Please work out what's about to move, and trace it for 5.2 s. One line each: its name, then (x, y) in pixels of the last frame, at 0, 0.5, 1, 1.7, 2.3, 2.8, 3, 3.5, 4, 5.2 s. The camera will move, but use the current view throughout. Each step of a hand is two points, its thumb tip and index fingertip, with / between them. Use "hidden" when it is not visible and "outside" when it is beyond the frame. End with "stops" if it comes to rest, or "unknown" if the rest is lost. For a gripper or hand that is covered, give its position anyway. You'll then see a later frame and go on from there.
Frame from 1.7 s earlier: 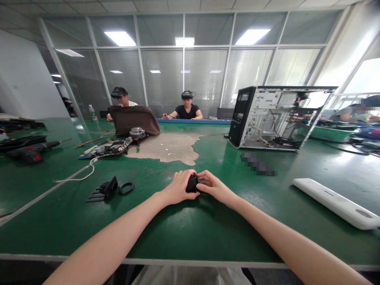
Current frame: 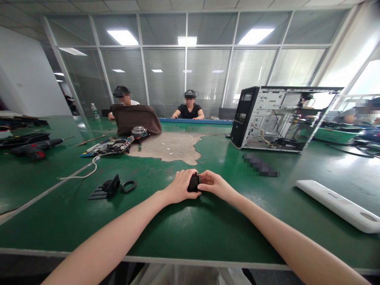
left hand: (199, 195)/(198, 175) (200, 194)/(200, 172) (200, 199)/(200, 167) (198, 194)/(200, 176) stops

